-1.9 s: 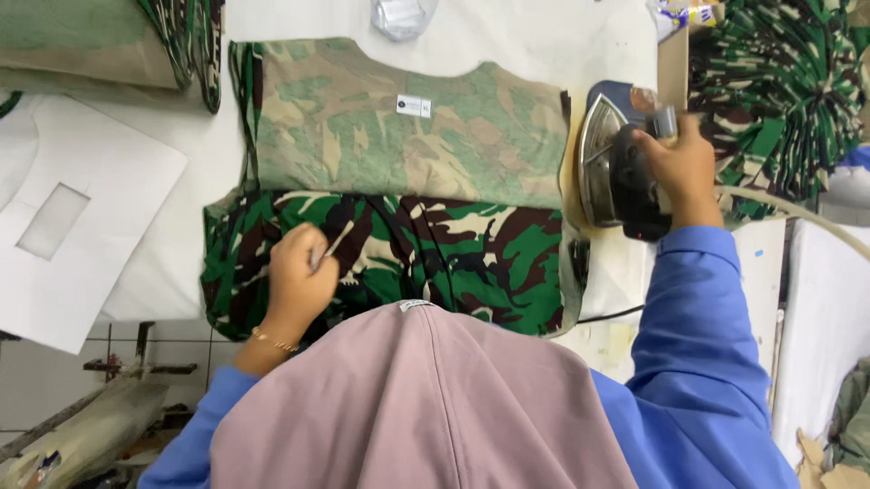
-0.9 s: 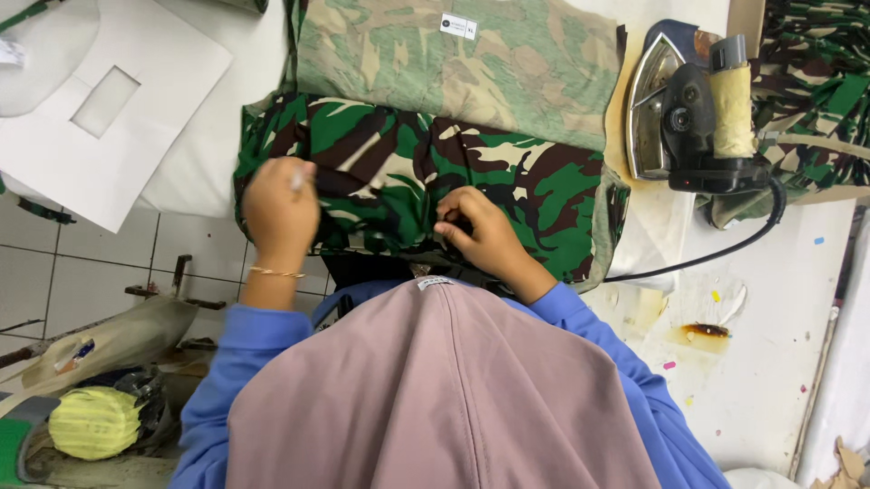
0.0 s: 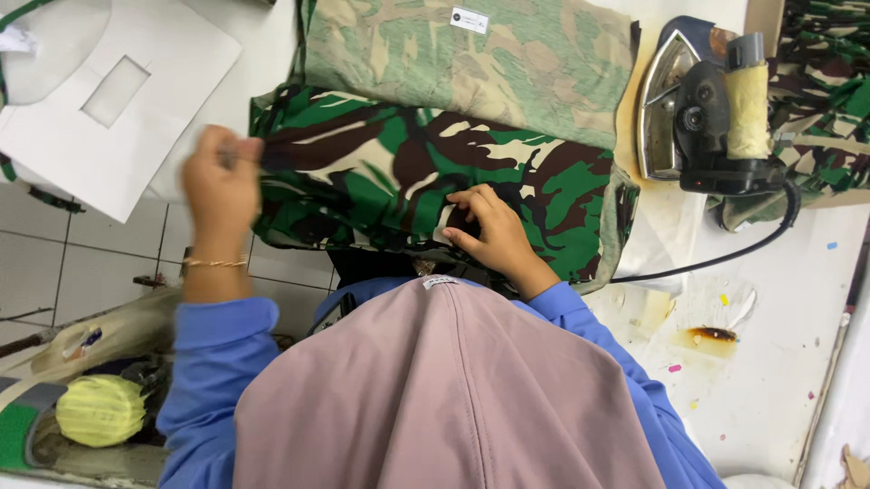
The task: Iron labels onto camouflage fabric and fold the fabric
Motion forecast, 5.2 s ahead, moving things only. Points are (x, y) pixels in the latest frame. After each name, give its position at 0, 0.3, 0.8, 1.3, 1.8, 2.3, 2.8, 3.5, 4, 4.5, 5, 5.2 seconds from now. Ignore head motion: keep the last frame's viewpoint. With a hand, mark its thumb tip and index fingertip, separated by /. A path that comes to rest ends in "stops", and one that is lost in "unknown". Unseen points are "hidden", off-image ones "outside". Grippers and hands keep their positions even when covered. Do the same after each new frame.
stack of white labels: (227, 158) (203, 149) (352, 184) (295, 173) (346, 39) outside outside outside (403, 66) (412, 1) outside (417, 75)
camouflage fabric panel: (424, 177) (424, 174) (432, 171) (437, 168) (446, 100) (457, 56) (458, 47) (454, 51) (462, 49) stops
left hand: (256, 140)/(240, 152) (236, 134)/(227, 152) (368, 177)/(352, 161) (298, 189)/(301, 178) (363, 44)/(351, 43) outside outside outside (414, 83)/(393, 59) outside outside (408, 77)/(438, 53)
right hand: (444, 232)/(450, 202) (437, 251)/(453, 209) (458, 217)/(467, 222) (559, 241)/(553, 222) (545, 104)/(554, 102) (576, 10)/outside (472, 65)/(491, 14) (471, 68)/(491, 22) (486, 112)/(486, 110) (545, 50)/(568, 18) (518, 33)/outside (505, 88)/(516, 50)

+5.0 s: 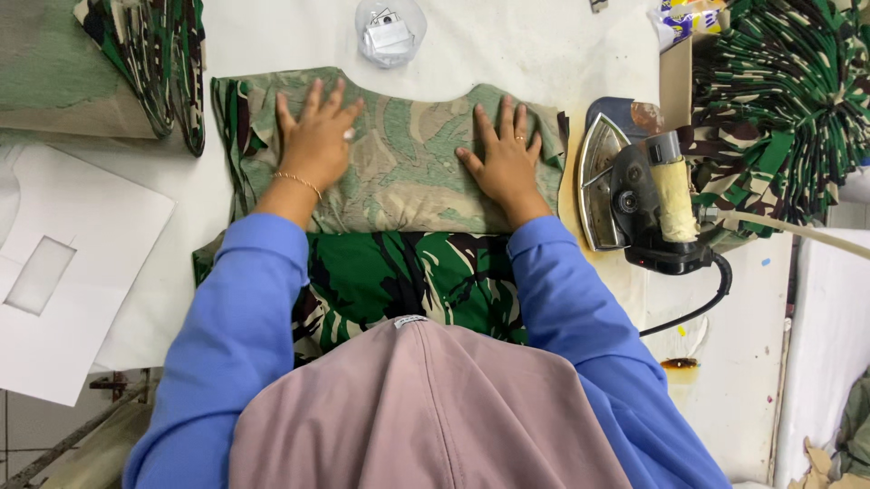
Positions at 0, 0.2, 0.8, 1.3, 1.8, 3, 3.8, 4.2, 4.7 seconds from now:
stack of white labels: (348, 133) (365, 202) (404, 298) (415, 329) (376, 284) (380, 133) (376, 199) (384, 148) (387, 134)
white XL label: hidden hidden (409, 301) (421, 342) (419, 282) (404, 129) stops
left hand: (348, 134)/(365, 99) (356, 206)/(382, 176) (399, 258)/(441, 257) (412, 293)/(448, 282) (412, 285)/(400, 280) (390, 144)/(388, 119) (370, 205)/(373, 199) (390, 159)/(390, 141) (397, 146)/(391, 120)
right hand: (457, 150)/(477, 105) (453, 206)/(458, 167) (432, 309)/(434, 294) (427, 345)/(439, 345) (433, 289)/(435, 278) (414, 146)/(422, 121) (427, 198)/(429, 187) (424, 170)/(426, 153) (422, 146)/(432, 132)

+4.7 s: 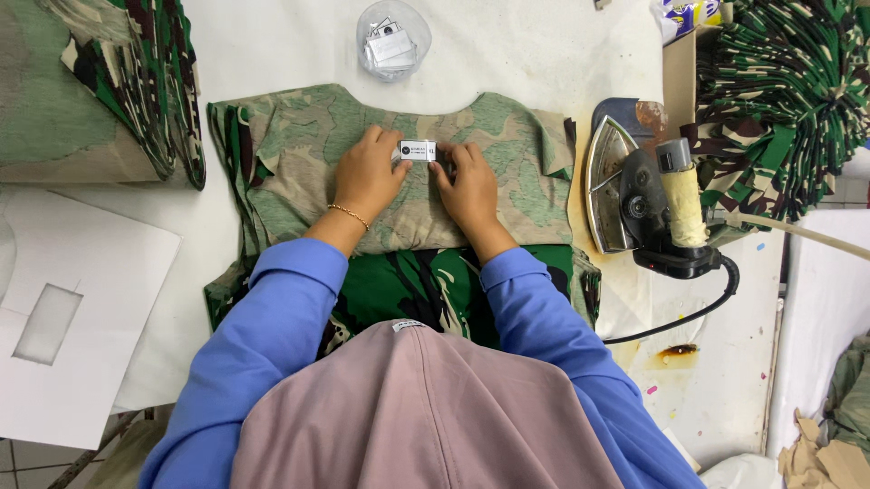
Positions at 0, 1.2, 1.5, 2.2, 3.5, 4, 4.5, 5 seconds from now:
steam iron: (646, 201) (646, 201) (644, 196) (436, 160) (651, 181) stops
stack of white labels: (396, 156) (316, 185) (320, 236) (330, 248) (261, 274) (287, 373) (257, 396) (237, 316)
left hand: (407, 167)/(400, 141) (340, 190)/(327, 165) (318, 239)/(328, 220) (324, 243)/(335, 230) (258, 267)/(269, 246) (309, 367)/(297, 369) (283, 383)/(289, 380) (281, 376)/(274, 360)
right hand: (432, 165)/(441, 150) (587, 168)/(620, 124) (650, 157)/(668, 164) (397, 136)/(428, 111) (371, 327)/(357, 284) (335, 373)/(337, 366) (388, 302)/(397, 278) (462, 344)/(451, 328)

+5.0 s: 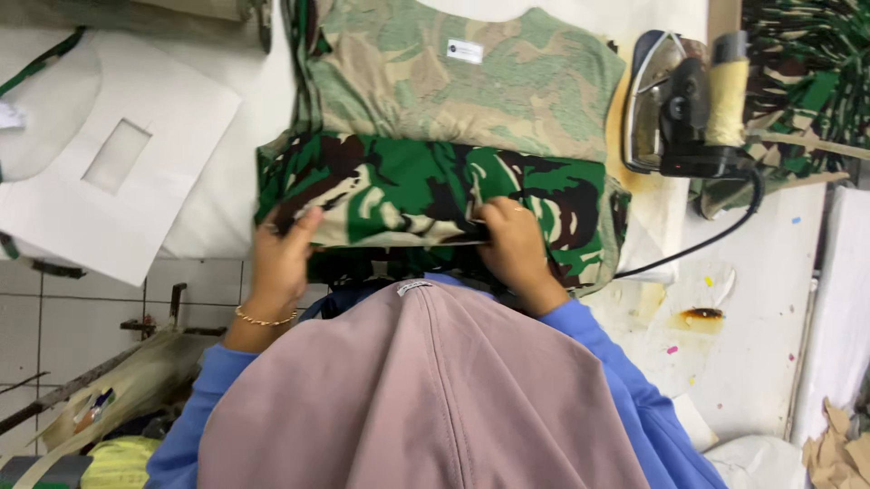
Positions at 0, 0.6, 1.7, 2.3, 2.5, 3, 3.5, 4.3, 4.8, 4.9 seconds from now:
stack of white labels: (283, 158) (273, 71) (304, 26) (391, 98) (392, 81) (395, 37) (389, 30) (464, 225) (401, 182) (400, 168)
white XL label: hidden hidden hidden hidden hidden hidden hidden (482, 239) (498, 181) (496, 144)
camouflage fabric panel: (435, 197) (441, 111) (443, 88) stops
left hand: (319, 203)/(312, 200) (301, 75)/(285, 73) (305, 23)/(315, 12) (381, 92)/(380, 95) (437, 75)/(444, 72) (409, 36)/(411, 9) (404, 25)/(415, 18) (471, 228)/(483, 196) (423, 187)/(418, 181) (425, 172)/(417, 168)
right hand: (484, 238)/(475, 216) (582, 95)/(599, 73) (564, 81)/(565, 40) (495, 124)/(493, 120) (500, 101)/(495, 89) (513, 54)/(499, 21) (539, 115)/(555, 72) (482, 239)/(491, 213) (501, 189)/(502, 183) (507, 150)/(510, 148)

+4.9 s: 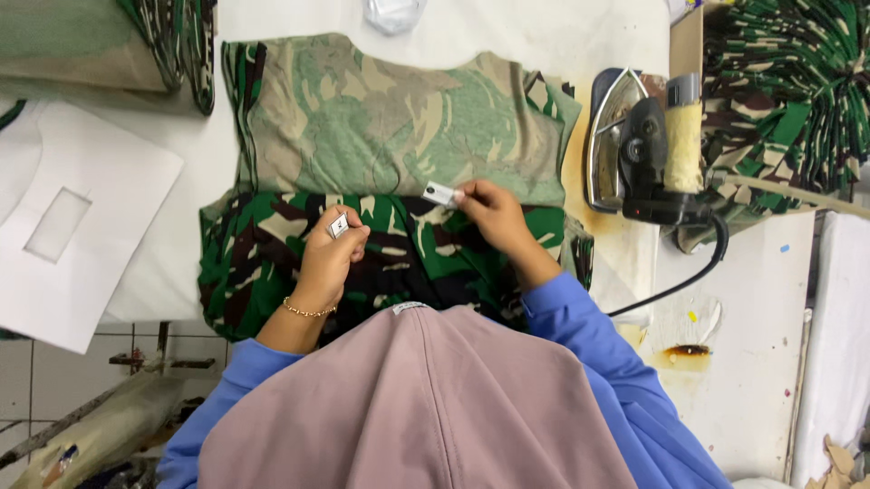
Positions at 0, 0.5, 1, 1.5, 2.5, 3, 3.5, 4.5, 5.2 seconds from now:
steam iron: (646, 151) (646, 151) (646, 151) (646, 151) (648, 160) (441, 117) (430, 95) (644, 150) (656, 148)
stack of white labels: (339, 227) (384, 95) (383, 98) (391, 112) (314, 228) (301, 223) (308, 222) (312, 223) (285, 288)
white XL label: (443, 196) (407, 92) (407, 96) (410, 97) stops
left hand: (366, 230)/(358, 225) (397, 108)/(393, 78) (399, 111)/(391, 81) (391, 115)/(398, 82) (306, 221)/(317, 203) (298, 211)/(299, 176) (305, 213)/(301, 175) (309, 212)/(312, 191) (312, 289)/(282, 291)
right hand: (457, 199)/(462, 197) (413, 107)/(420, 81) (415, 112)/(419, 89) (417, 111)/(422, 88) (654, 134)/(685, 127) (406, 85)/(440, 67) (389, 38)/(424, 49) (648, 126)/(685, 110) (396, 316)/(392, 296)

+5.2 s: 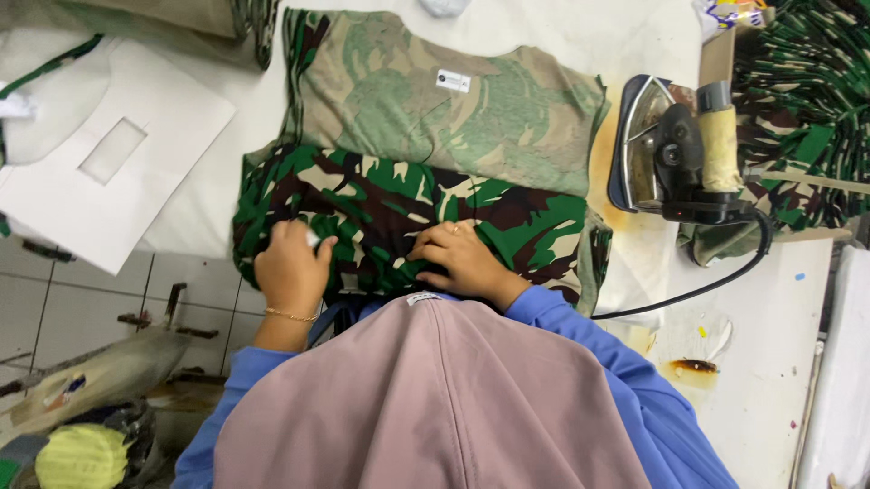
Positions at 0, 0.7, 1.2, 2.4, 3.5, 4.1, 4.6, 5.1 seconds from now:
stack of white labels: (311, 239) (274, 222) (153, 176) (320, 64) (383, 95) (407, 101) (411, 91) (409, 93)
camouflage fabric panel: (415, 228) (421, 224) (403, 210) (434, 117) (437, 110) stops
left hand: (336, 245)/(308, 242) (297, 214)/(295, 219) (200, 169)/(190, 165) (350, 84)/(357, 67) (367, 70)/(380, 67) (400, 85)/(410, 89) (400, 91)/(427, 60) (397, 94)/(425, 63)
right hand: (414, 279)/(412, 258) (403, 306)/(407, 255) (488, 278)/(483, 248) (539, 144)/(533, 122) (478, 123)/(471, 107) (449, 153)/(449, 152) (445, 162)/(463, 135) (497, 89)/(521, 55)

